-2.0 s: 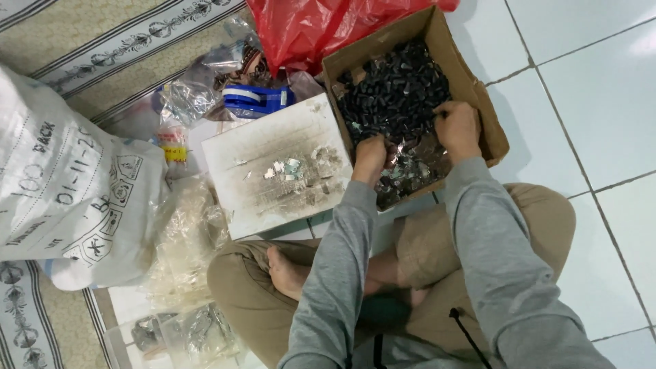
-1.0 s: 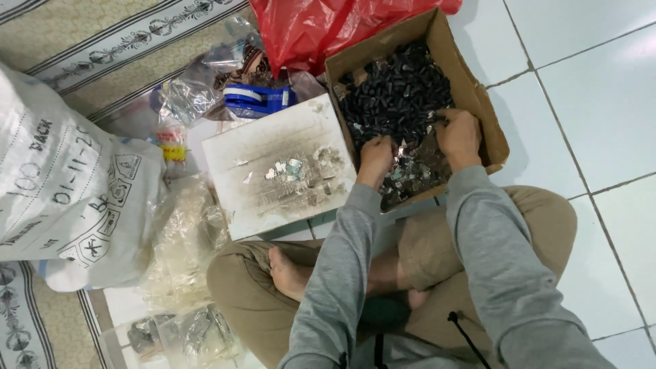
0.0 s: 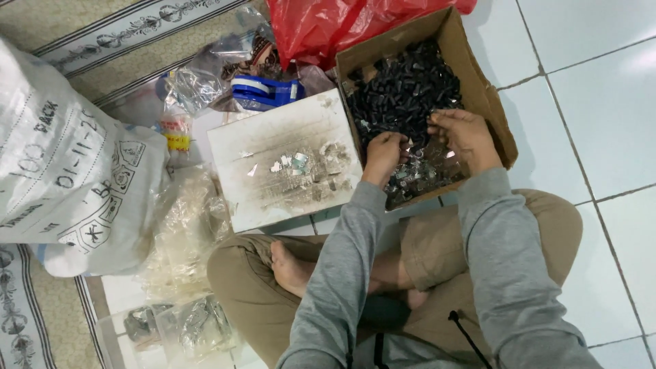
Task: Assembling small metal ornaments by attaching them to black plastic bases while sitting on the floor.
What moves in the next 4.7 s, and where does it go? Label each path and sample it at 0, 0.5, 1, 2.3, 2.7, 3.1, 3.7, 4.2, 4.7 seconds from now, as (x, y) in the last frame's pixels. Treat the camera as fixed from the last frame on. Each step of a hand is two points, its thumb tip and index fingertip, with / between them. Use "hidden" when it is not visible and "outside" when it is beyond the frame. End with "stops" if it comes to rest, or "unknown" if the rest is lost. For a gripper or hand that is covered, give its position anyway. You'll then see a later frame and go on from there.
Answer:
bunch of small silver metal pieces: hidden hidden hidden hidden hidden (425, 131) (409, 133) (380, 139) (304, 148)
left hand: (399, 135)/(407, 139) (399, 122)/(410, 132) (399, 127)/(409, 136) (397, 147)/(399, 149) (402, 148)/(400, 151) (408, 134)/(407, 137) (399, 134)/(408, 128) (374, 154)/(380, 132) (293, 165)/(291, 148)
right hand: (434, 116)/(436, 112) (436, 137)/(439, 128) (454, 141)/(463, 143) (463, 134)/(461, 141) (447, 132)/(449, 137) (431, 133)/(431, 131) (422, 128)/(416, 125) (384, 130)/(387, 130) (310, 149)/(314, 141)

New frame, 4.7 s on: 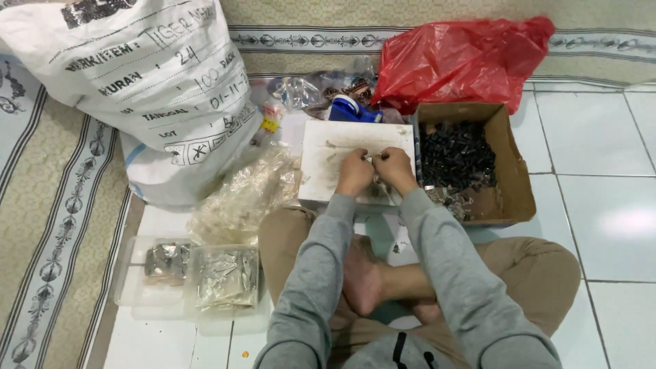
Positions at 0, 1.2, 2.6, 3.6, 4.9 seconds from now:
left hand: (366, 163)/(365, 153) (441, 180)/(447, 177) (457, 182)/(462, 184) (455, 168)/(459, 179) (465, 188)/(460, 188)
right hand: (375, 162)/(378, 159) (481, 199)/(482, 191) (473, 193)/(467, 187) (480, 176)/(472, 170) (471, 191)/(472, 191)

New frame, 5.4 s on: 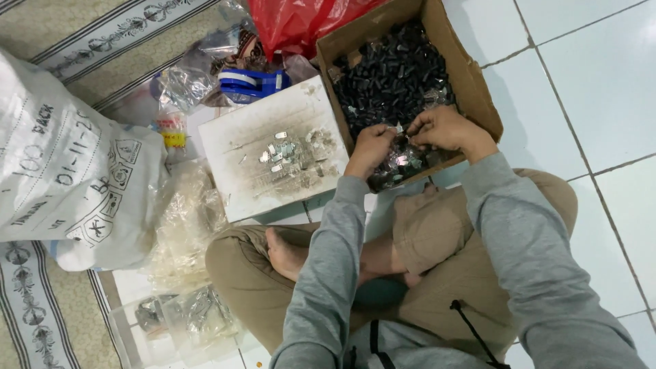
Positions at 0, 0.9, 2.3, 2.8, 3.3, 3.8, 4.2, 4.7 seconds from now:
bunch of small silver metal pieces: (398, 132) (391, 137) (394, 122) (394, 121) (399, 123) (400, 122) (345, 126) (291, 132)
left hand: (394, 133)/(398, 138) (387, 130)/(392, 134) (379, 123)/(386, 119) (391, 122)/(392, 116) (398, 127)/(396, 121) (393, 137)/(398, 116) (333, 143)/(338, 126) (274, 152)/(275, 132)
right hand: (414, 143)/(413, 137) (404, 125)/(404, 120) (404, 125)/(401, 122) (407, 125)/(400, 117) (407, 123)/(404, 122) (412, 122)/(412, 122) (351, 131)/(353, 126) (290, 142)/(289, 130)

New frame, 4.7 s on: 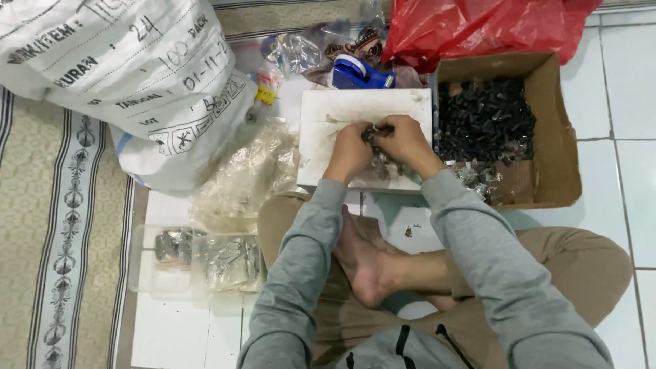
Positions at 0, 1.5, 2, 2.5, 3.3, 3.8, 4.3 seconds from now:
bunch of small silver metal pieces: (375, 133) (371, 119) stops
left hand: (366, 142)/(372, 125) (451, 159)/(454, 155) (447, 160)/(446, 163) (450, 161)/(448, 164) (468, 165)/(468, 162) (471, 164)/(469, 161) (476, 158)/(474, 158)
right hand: (377, 140)/(379, 130) (510, 168)/(506, 159) (475, 165)/(479, 176) (476, 164)/(479, 164) (481, 164)/(478, 159) (487, 161)/(487, 159) (494, 153)/(490, 156)

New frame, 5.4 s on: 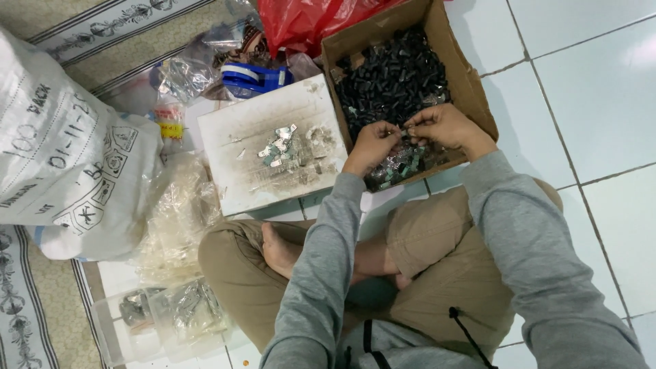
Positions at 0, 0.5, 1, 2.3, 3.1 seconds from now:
bunch of small silver metal pieces: (401, 133) (398, 133) (376, 128) hidden (401, 125)
left hand: (397, 136)/(400, 135) (394, 136)/(397, 136) (369, 113)/(376, 123) (371, 126)/(373, 127) (394, 126)/(396, 123)
right hand: (412, 133)/(410, 127) (409, 136)/(409, 130) (402, 123)/(397, 115) (405, 123)/(404, 118) (406, 125)/(403, 116)

